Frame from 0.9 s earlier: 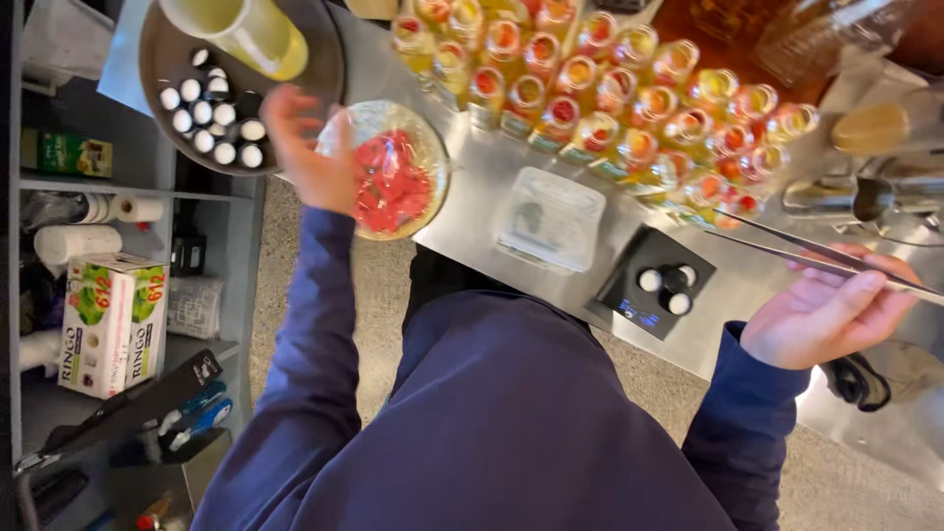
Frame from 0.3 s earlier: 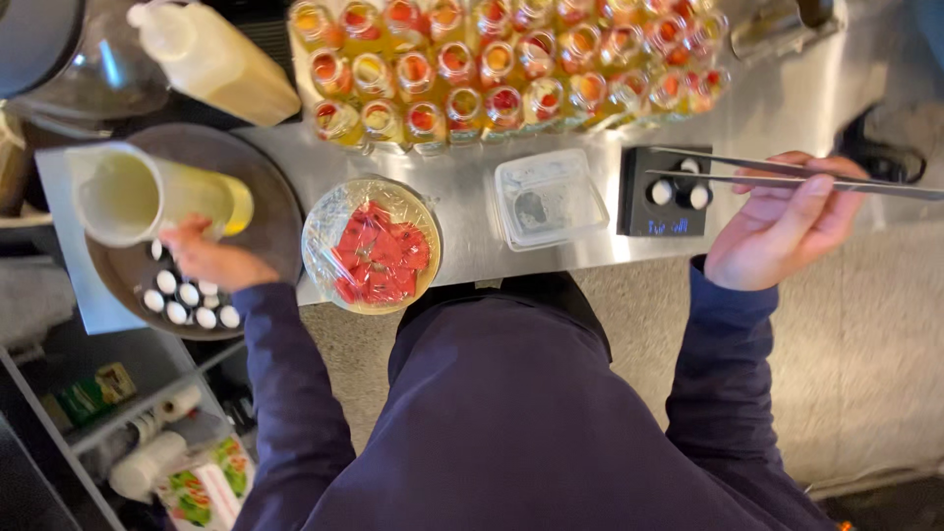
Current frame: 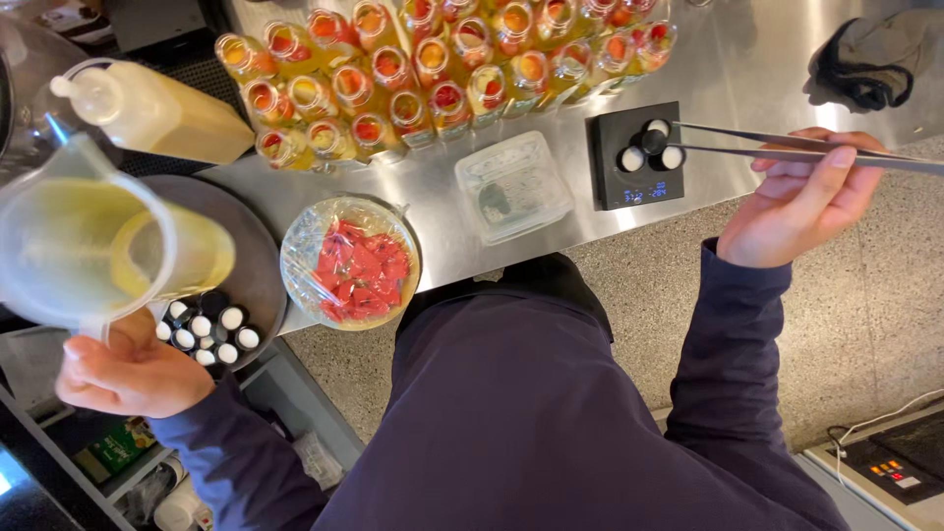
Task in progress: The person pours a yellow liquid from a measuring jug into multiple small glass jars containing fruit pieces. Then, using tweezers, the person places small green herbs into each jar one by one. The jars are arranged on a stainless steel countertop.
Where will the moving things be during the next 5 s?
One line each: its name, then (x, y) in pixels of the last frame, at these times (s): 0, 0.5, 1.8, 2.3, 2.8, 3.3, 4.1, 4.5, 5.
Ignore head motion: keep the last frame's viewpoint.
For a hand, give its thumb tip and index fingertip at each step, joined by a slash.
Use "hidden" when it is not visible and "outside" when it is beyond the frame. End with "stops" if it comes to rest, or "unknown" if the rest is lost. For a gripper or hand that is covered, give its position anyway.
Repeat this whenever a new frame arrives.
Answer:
clear plastic measuring jug: (111, 248) (517, 28) outside outside outside outside (229, 289) (168, 277) (174, 269)
long metal tweezers: (808, 150) (889, 80) (912, 24) (907, 36) (907, 34) (921, 28) (758, 75) (600, 129) (609, 136)
left hand: (75, 343)/(92, 340) (418, 57)/(412, 123) outside/(600, 8) outside/(605, 6) outside/(601, 14) outside/(563, 58) (207, 366)/(221, 371) (161, 330)/(199, 347) (183, 317)/(206, 322)
right hand: (848, 150)/(829, 142) (929, 75)/(908, 71) (941, 12)/(927, 10) (933, 26)/(920, 23) (932, 24)/(920, 21) outside/(935, 16) (788, 61)/(736, 68) (611, 146)/(593, 118) (605, 161)/(605, 143)

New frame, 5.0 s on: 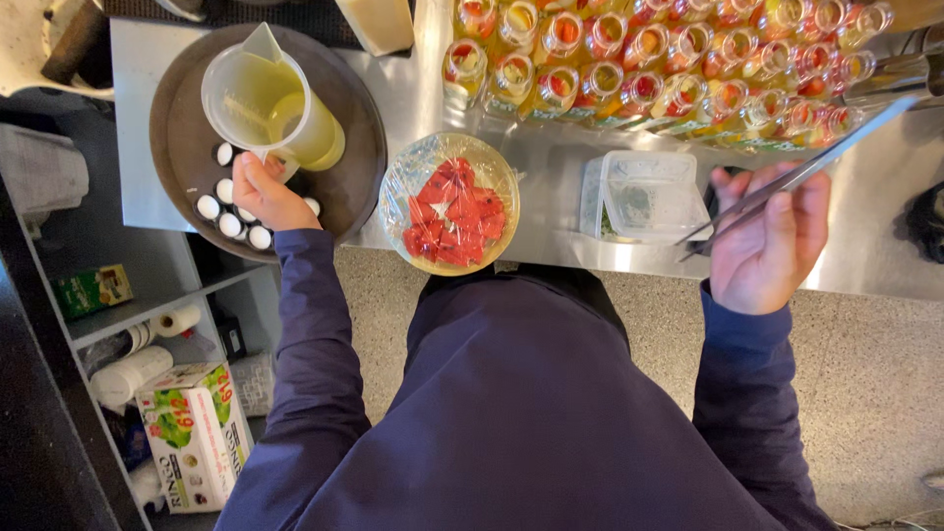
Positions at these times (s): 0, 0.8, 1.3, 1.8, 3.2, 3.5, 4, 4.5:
clear plastic measuring jug: (274, 103) (285, 112) (394, 97) (418, 83) (417, 69) (377, 52) (264, 89) (266, 111)
long metal tweezers: (797, 177) (833, 189) (823, 182) (824, 173) (812, 168) (842, 179) (899, 224) (859, 216)
left hand: (249, 157)/(268, 173) (237, 147)/(264, 167) (334, 65)/(329, 109) (381, 25)/(360, 80) (387, 1)/(368, 46) (298, 57)/(320, 88) (210, 132)/(242, 143) (218, 161)/(228, 162)
right hand: (781, 198)/(784, 183) (835, 198)/(842, 186) (826, 189)/(828, 176) (822, 181)/(826, 167) (818, 175)/(822, 159) (868, 186)/(868, 172) (926, 227)/(922, 190) (855, 230)/(851, 214)

